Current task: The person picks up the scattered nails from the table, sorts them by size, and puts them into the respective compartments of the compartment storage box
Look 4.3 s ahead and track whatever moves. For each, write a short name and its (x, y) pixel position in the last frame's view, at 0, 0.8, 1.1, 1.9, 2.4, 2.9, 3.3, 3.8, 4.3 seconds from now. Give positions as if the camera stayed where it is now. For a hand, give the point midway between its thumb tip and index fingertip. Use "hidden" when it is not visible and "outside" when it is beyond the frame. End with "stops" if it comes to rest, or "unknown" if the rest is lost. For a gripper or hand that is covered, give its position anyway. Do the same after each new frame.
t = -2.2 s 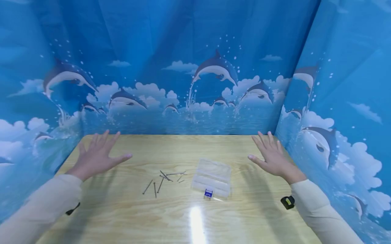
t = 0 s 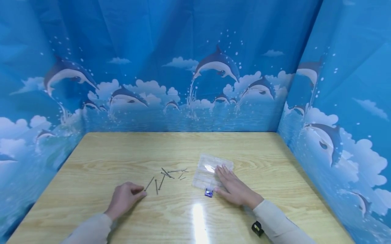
long metal nail: (150, 184) (149, 182) (147, 182) (163, 172) (189, 171) (204, 172) (204, 175) stops
left hand: (143, 192) (143, 190) (142, 189) (157, 173) (182, 171) (197, 171) (200, 173) (200, 172) (194, 170)

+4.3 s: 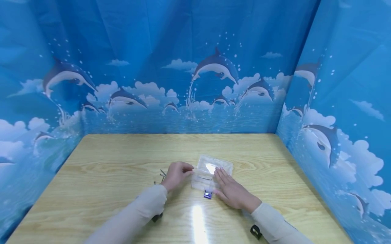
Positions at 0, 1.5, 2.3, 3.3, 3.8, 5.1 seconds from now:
long metal nail: (156, 188) (156, 188) (157, 190) (178, 171) (199, 170) (206, 178)
left hand: (193, 171) (155, 183) (154, 184) (171, 169) (192, 167) (201, 175)

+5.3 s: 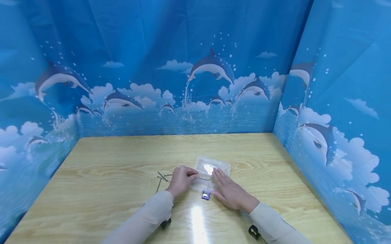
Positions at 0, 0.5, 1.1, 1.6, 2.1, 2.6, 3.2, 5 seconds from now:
long metal nail: (158, 186) (158, 186) (158, 186) (158, 186) (159, 185) (160, 185) (158, 185) (204, 177)
left hand: (198, 176) (186, 171) (157, 180) (154, 192) (155, 194) (155, 194) (153, 191) (199, 176)

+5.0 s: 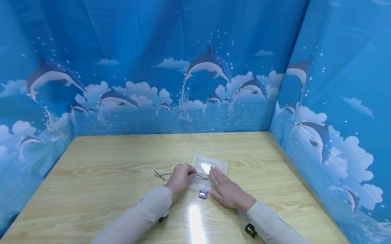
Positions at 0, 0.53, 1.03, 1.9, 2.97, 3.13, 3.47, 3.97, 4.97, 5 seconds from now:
long metal nail: (161, 178) (161, 178) (161, 178) (161, 178) (161, 178) (162, 179) (163, 179) (165, 175) (183, 170) (184, 171)
left hand: (196, 175) (196, 175) (195, 173) (161, 167) (156, 177) (155, 177) (157, 177) (158, 174) (176, 168) (177, 168)

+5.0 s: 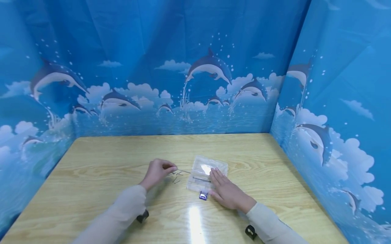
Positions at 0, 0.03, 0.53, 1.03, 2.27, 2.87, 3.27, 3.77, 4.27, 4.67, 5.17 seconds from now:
long metal nail: (183, 171) (185, 171) (199, 174) (202, 177) (202, 179) hidden hidden hidden hidden hidden hidden
long metal nail: (164, 172) (164, 172) (164, 172) (164, 172) (164, 172) (164, 172) (164, 172) (167, 170) (166, 168) (166, 168) (171, 166)
left hand: (176, 169) (177, 169) (191, 171) (196, 175) (197, 174) (169, 162) (163, 168) (163, 169) (163, 168) (162, 167) (167, 164)

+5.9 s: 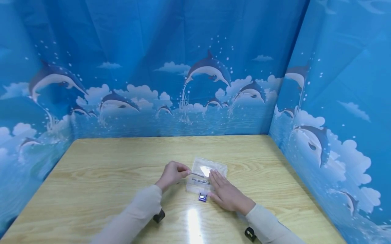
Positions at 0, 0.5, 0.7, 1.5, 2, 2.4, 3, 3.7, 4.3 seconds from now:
left hand: (189, 172) (195, 178) (196, 179) (184, 167) (166, 169) (162, 177) (162, 179) (162, 178) (162, 175)

